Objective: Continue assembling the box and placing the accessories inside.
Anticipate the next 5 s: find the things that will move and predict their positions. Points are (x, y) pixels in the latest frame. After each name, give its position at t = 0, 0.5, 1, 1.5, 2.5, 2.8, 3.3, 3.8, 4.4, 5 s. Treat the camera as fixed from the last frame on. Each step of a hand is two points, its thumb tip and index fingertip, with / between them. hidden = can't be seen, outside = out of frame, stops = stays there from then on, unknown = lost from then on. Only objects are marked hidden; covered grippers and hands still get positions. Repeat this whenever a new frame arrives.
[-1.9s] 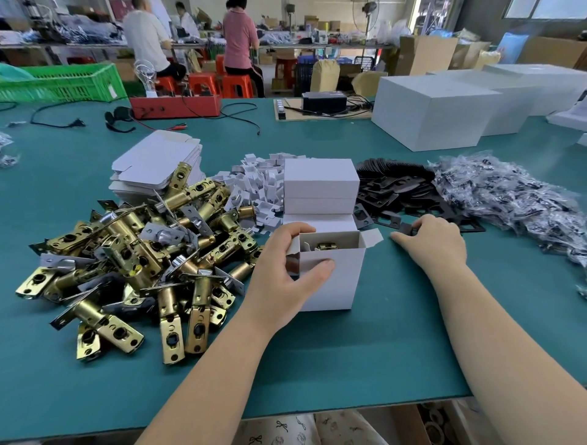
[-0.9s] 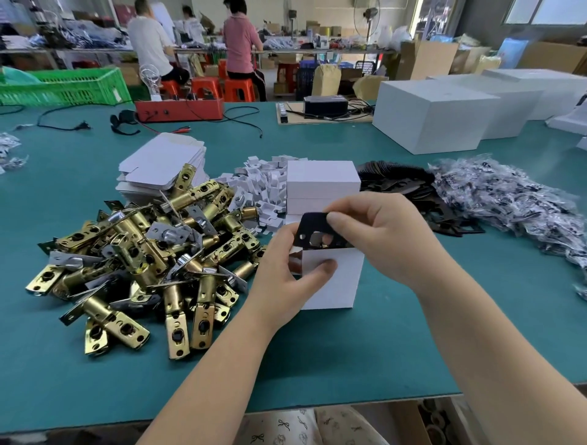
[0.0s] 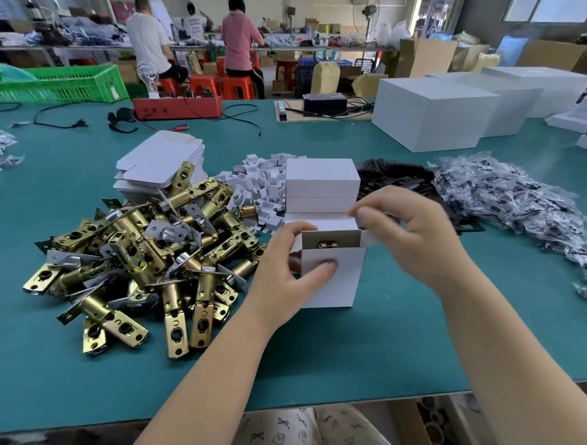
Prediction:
small clear bag of screws: hidden hidden (450, 177) (344, 225) (341, 234) (343, 245) hidden hidden hidden hidden
left hand: (335, 262)/(321, 229) (332, 263)/(319, 232) (333, 264)/(320, 231) (336, 264)/(320, 233) (336, 265)/(321, 231) (336, 265)/(321, 233) (334, 268)/(321, 232) (327, 258)/(317, 226) (312, 247)/(289, 221) (313, 237)/(322, 224)
right hand: (362, 208)/(346, 216) (442, 215)/(450, 201) (444, 178)/(448, 167) (347, 217)/(351, 201) (330, 219)/(335, 219) (324, 226)/(330, 232) (354, 235)/(342, 244) (311, 229)/(342, 249) (355, 242)/(356, 224) (355, 240)/(365, 206)

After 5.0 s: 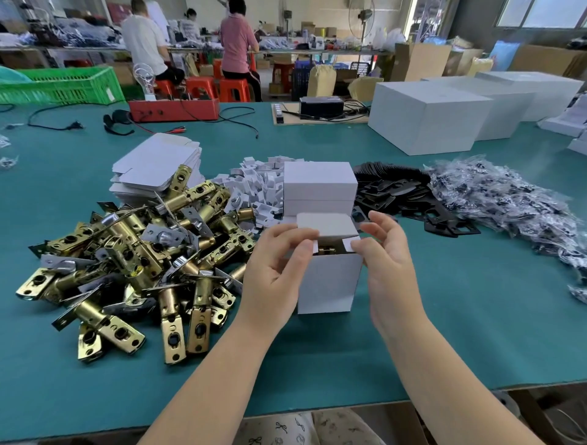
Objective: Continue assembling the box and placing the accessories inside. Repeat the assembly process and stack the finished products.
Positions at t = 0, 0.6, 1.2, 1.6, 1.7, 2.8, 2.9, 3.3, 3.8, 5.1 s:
small white cardboard box: (327, 273) (323, 278) (332, 278) (335, 280) (336, 280) (327, 233) (328, 233) (327, 233) (326, 236) (301, 227)
white folding cardboard box: (157, 157) (157, 157) (157, 157) (157, 157) (157, 157) (157, 157) (157, 157) (157, 157) (157, 157) (172, 129)
left hand: (312, 240)/(321, 228) (320, 250)/(320, 238) (307, 238)/(321, 229) (308, 245)/(320, 231) (311, 252)/(325, 244) (293, 226)/(286, 210) (294, 227)/(286, 211) (287, 231)/(295, 215) (289, 236)/(302, 215) (159, 153)/(165, 155)
right hand: (353, 243)/(363, 210) (345, 259)/(339, 243) (346, 247)/(335, 237) (342, 254)/(336, 241) (338, 265)/(337, 243) (346, 241)/(361, 207) (346, 241)/(361, 208) (348, 241)/(356, 211) (347, 244)/(352, 211) (371, 253)/(363, 243)

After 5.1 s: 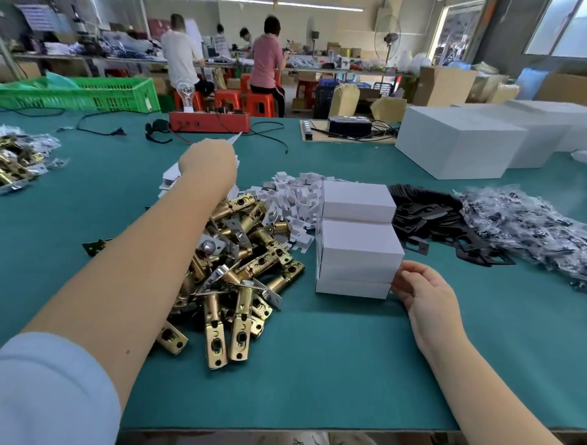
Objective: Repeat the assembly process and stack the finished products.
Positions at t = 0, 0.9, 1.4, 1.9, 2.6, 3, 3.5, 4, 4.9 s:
white folding cardboard box: (229, 147) (409, 255) (403, 245) (402, 236) (369, 250) (390, 278) (377, 305) (369, 290) (396, 307)
left hand: (209, 165)/(213, 168) (360, 276)/(359, 242) (365, 284)/(356, 253) (368, 285)/(367, 254) (356, 269)/(358, 282) (363, 289)/(370, 303) (363, 265)/(347, 296) (330, 252)/(362, 271) (363, 279)/(375, 251)
right hand: (403, 275)/(396, 264) (423, 263)/(438, 242) (383, 297)/(425, 239) (404, 299)/(434, 238) (382, 296)/(388, 245) (410, 269)/(399, 289) (403, 266)/(401, 298) (386, 273)/(392, 273) (401, 286)/(393, 247)

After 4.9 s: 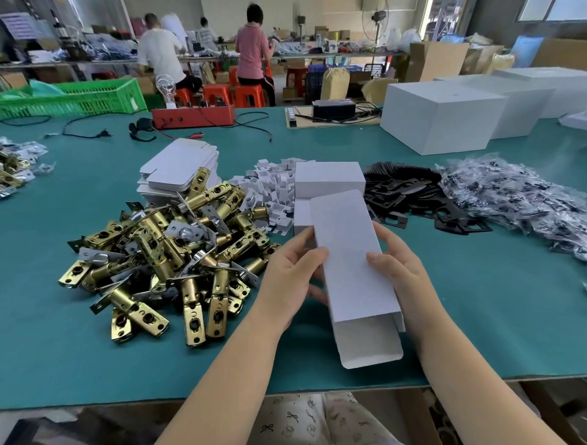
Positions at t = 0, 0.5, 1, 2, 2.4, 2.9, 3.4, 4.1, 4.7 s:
white folding cardboard box: (354, 273) (353, 278) (332, 261) (357, 301) (355, 302) (365, 220) (332, 234) (310, 226) (312, 227)
left hand: (329, 251)/(340, 224) (330, 247)/(336, 221) (340, 268)/(355, 267) (339, 255)/(350, 252) (334, 245)/(345, 237) (352, 287)/(354, 245) (317, 249)/(311, 227) (335, 248)/(337, 230) (342, 255)/(340, 235)
right hand: (366, 256)/(360, 220) (361, 250)/(365, 232) (353, 250)/(356, 220) (366, 246)/(354, 243) (368, 246)/(366, 258) (410, 228)/(407, 236) (387, 230)/(405, 216) (360, 252)/(359, 231) (360, 250)/(384, 225)

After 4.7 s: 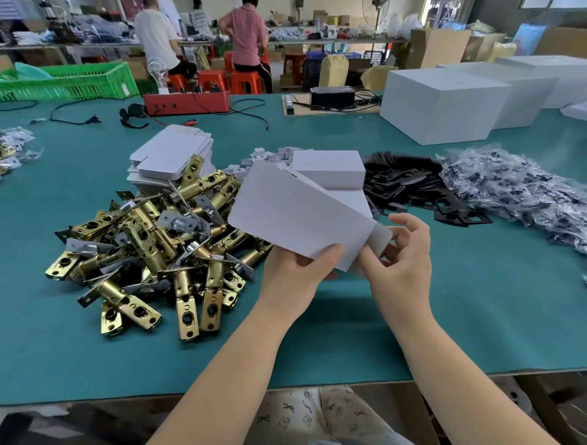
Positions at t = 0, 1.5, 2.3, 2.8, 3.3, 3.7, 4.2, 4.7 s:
white folding cardboard box: (310, 218) (320, 219) (334, 194) (341, 208) (342, 210) (342, 210) (341, 207) (337, 212)
left hand: (341, 247)/(339, 226) (330, 231)/(338, 237) (358, 258)/(303, 184) (336, 252)/(324, 198) (352, 255)/(330, 204) (346, 249)/(329, 207) (337, 239)/(329, 202) (343, 244)/(339, 213)
right hand: (359, 242)/(385, 217) (379, 229)/(372, 213) (356, 247)/(371, 233) (349, 245)/(361, 206) (362, 236)/(361, 205) (358, 244)/(367, 204) (357, 245)/(368, 201) (360, 246)/(356, 222)

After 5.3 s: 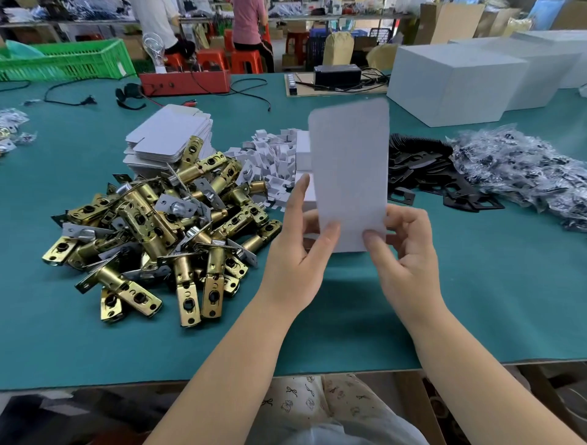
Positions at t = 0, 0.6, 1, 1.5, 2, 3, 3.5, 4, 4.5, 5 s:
white folding cardboard box: (350, 191) (334, 240) (331, 240) (324, 235) (339, 246) (352, 253) (345, 253) stops
brass door latch: (232, 224) (232, 224) (232, 224) (232, 224) (232, 224) (232, 224) (231, 217) (231, 212) (221, 189) (326, 166)
left hand: (338, 220)/(315, 173) (336, 245)/(348, 226) (317, 208)/(330, 208) (288, 205)/(322, 196) (300, 212)/(320, 180) (342, 222)/(333, 207) (238, 202)/(235, 193) (245, 205)/(237, 195) (233, 169)/(233, 164) (332, 121)/(309, 124)
right hand: (364, 232)/(381, 214) (357, 239)/(396, 183) (340, 246)/(365, 197) (360, 230)/(368, 200) (356, 239)/(368, 197) (367, 231)/(355, 215) (363, 227)/(361, 216) (364, 225)/(361, 216) (363, 224)/(361, 214) (346, 234)/(359, 212)

